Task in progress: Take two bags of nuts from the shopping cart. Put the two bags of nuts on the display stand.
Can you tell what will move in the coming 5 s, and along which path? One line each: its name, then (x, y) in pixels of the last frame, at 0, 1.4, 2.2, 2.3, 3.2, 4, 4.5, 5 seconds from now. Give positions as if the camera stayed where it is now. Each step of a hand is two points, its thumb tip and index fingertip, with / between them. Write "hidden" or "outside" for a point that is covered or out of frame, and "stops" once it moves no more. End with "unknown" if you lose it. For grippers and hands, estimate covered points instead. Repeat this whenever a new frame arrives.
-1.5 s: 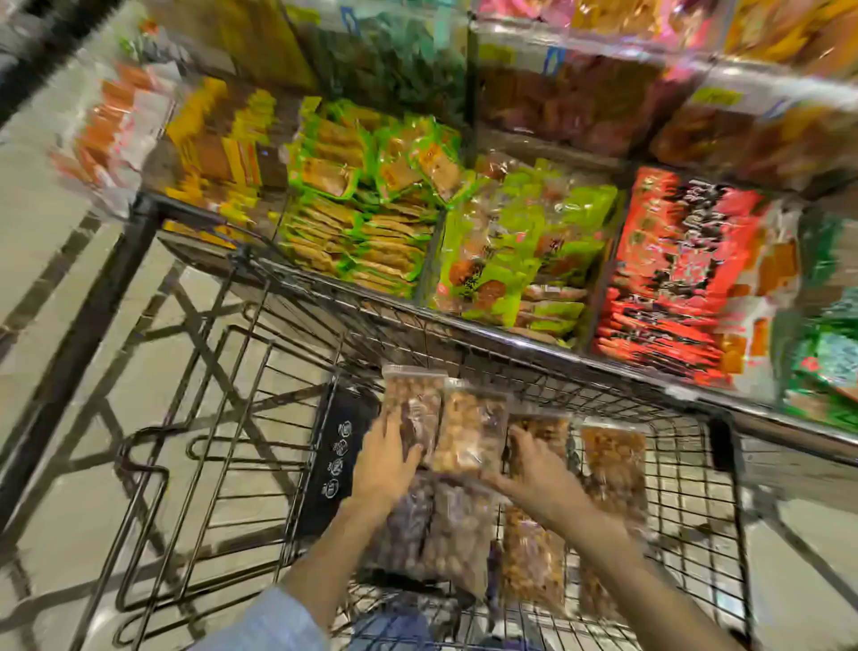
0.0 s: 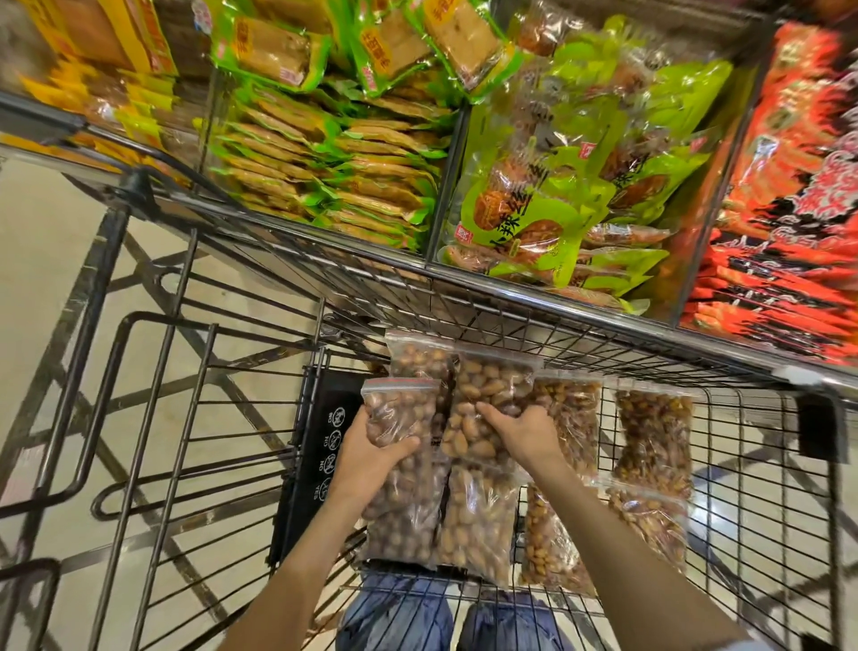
clear bag of dark round nuts: (401, 427) outside hidden hidden hidden hidden hidden hidden
clear bag of tan oval nuts: (488, 409) outside hidden hidden hidden hidden hidden hidden
left hand: (419, 443)/(394, 409) outside unknown
right hand: (477, 403)/(504, 435) outside unknown

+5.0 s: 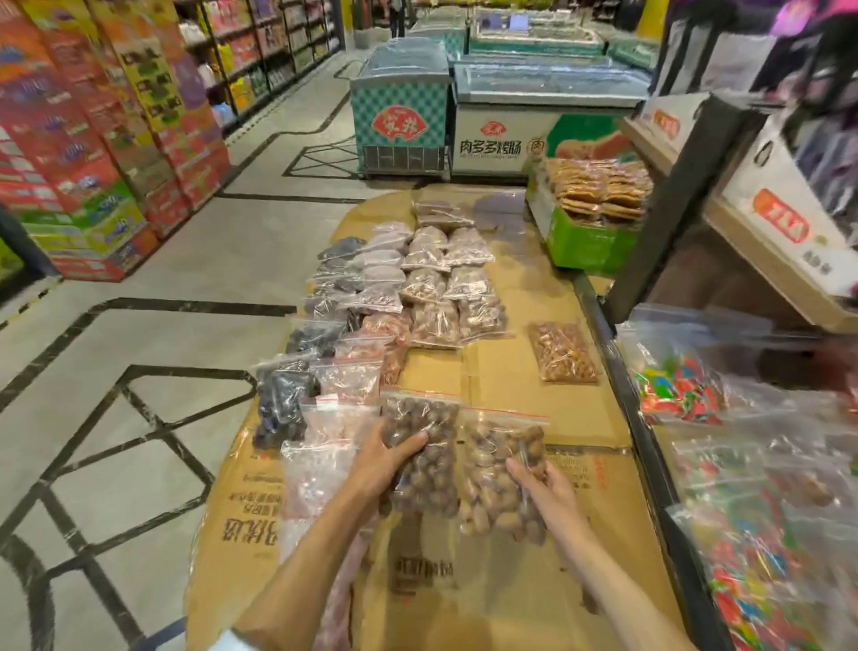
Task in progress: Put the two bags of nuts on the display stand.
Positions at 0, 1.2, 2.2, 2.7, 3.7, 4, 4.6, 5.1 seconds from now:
clear bag of dark round nuts: (421, 452) (428, 394) (428, 395) (428, 395) hidden hidden hidden hidden
clear bag of tan oval nuts: (503, 475) (491, 398) (490, 400) (490, 400) hidden hidden hidden hidden
left hand: (436, 436)/(418, 420) (449, 401)/(432, 369) (456, 459)/(436, 417) outside/(527, 645) unknown
right hand: (506, 453)/(507, 454) (481, 390)/(523, 363) (481, 466)/(508, 399) outside unknown

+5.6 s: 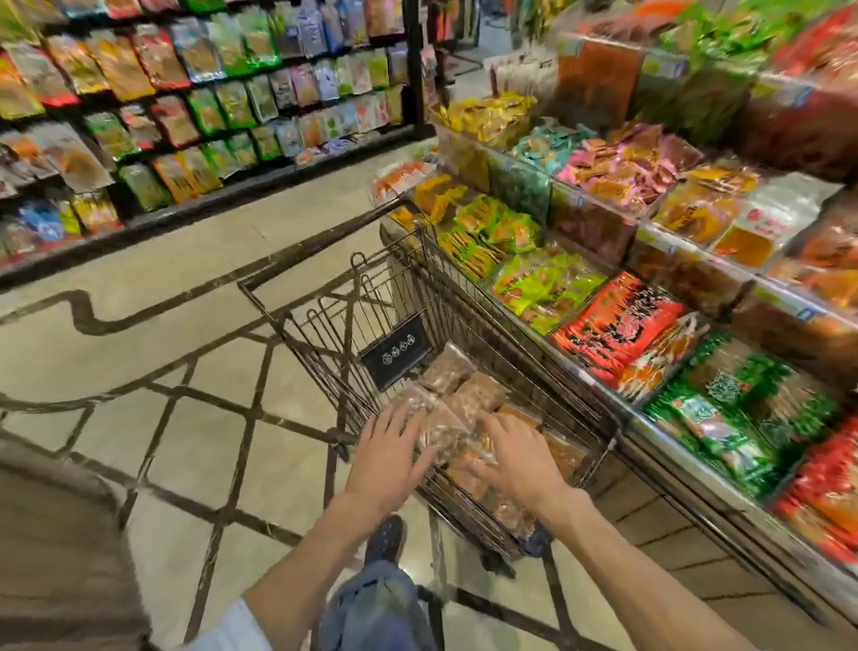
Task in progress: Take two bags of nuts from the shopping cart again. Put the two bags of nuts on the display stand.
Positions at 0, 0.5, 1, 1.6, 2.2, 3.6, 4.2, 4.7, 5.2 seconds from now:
clear bag of dark round nuts: (446, 370) (446, 370) (446, 370) (450, 371) (432, 365) (457, 368) outside outside hidden
clear bag of tan oval nuts: (476, 397) (476, 397) (476, 397) (476, 397) (473, 396) (506, 435) outside hidden hidden
left hand: (438, 439)/(423, 402) (421, 360)/(420, 347) (448, 371)/(446, 358) (453, 379)/(437, 368) (437, 366)/(428, 359) (465, 361)/(478, 344) outside unknown
right hand: (459, 456)/(480, 404) (444, 371)/(473, 355) (460, 383)/(489, 380) (469, 395)/(491, 403) (467, 388)/(472, 400) (498, 402)/(524, 411) outside unknown

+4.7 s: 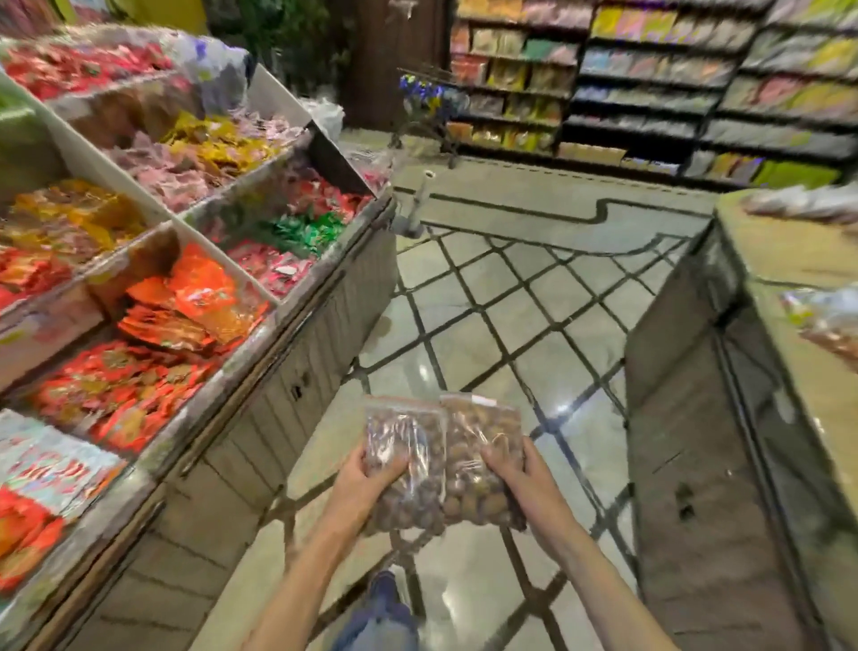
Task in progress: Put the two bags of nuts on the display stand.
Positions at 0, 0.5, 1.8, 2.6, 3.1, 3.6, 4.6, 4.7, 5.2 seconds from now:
clear bag of dark round nuts: (405, 466) (512, 281) (669, 174) (767, 182) (830, 209) (843, 229) stops
clear bag of tan oval nuts: (481, 462) (567, 304) (697, 181) (789, 186) (842, 219) (851, 233) outside stops
left hand: (413, 461)/(400, 442) (521, 269)/(512, 260) (677, 163)/(677, 167) (782, 165)/(785, 175) (845, 196)/(849, 201) (857, 216)/outside (857, 214)/outside (857, 212)/outside (829, 198)/(847, 202)
right hand: (482, 451)/(491, 433) (567, 286)/(578, 286) (705, 161)/(714, 180) (801, 164)/(821, 193) (855, 199)/outside outside outside outside (831, 210)/outside

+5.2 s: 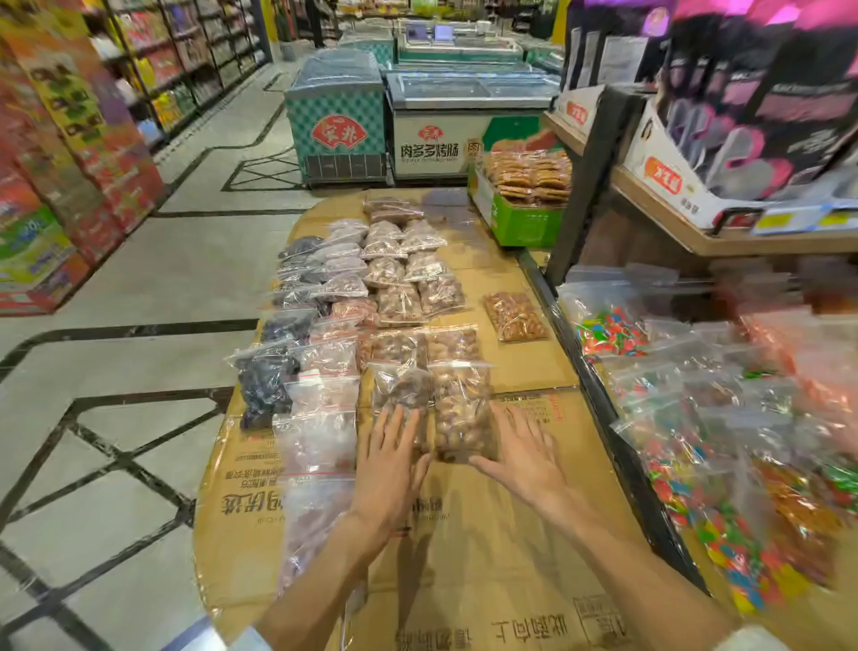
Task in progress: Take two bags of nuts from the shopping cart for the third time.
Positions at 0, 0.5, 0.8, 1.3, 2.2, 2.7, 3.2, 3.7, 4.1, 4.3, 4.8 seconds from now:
left hand: (428, 445)/(412, 410) (521, 625)/(504, 545) outside outside outside outside unknown
right hand: (466, 450)/(497, 392) (556, 643)/(592, 554) outside outside unknown

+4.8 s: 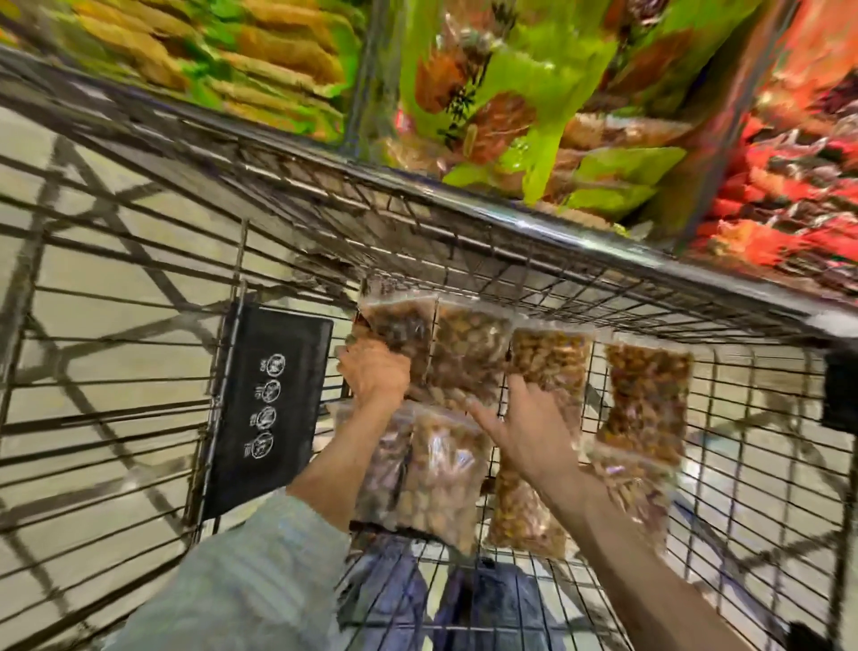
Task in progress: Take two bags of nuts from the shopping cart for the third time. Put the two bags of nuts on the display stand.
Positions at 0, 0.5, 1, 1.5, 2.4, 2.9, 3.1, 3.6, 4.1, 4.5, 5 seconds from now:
clear bag of dark round nuts: (399, 341) (393, 349) (359, 372) (344, 412) outside hidden hidden hidden hidden hidden hidden
clear bag of tan oval nuts: (469, 354) (469, 354) (469, 355) (489, 402) hidden hidden hidden hidden hidden hidden hidden
left hand: (392, 354)/(371, 356) (407, 362)/(373, 338) (378, 372)/(345, 363) (371, 408)/(333, 383) unknown
right hand: (469, 399)/(504, 401) (466, 383)/(486, 409) (458, 354)/(470, 367) (475, 388)/(498, 388) unknown

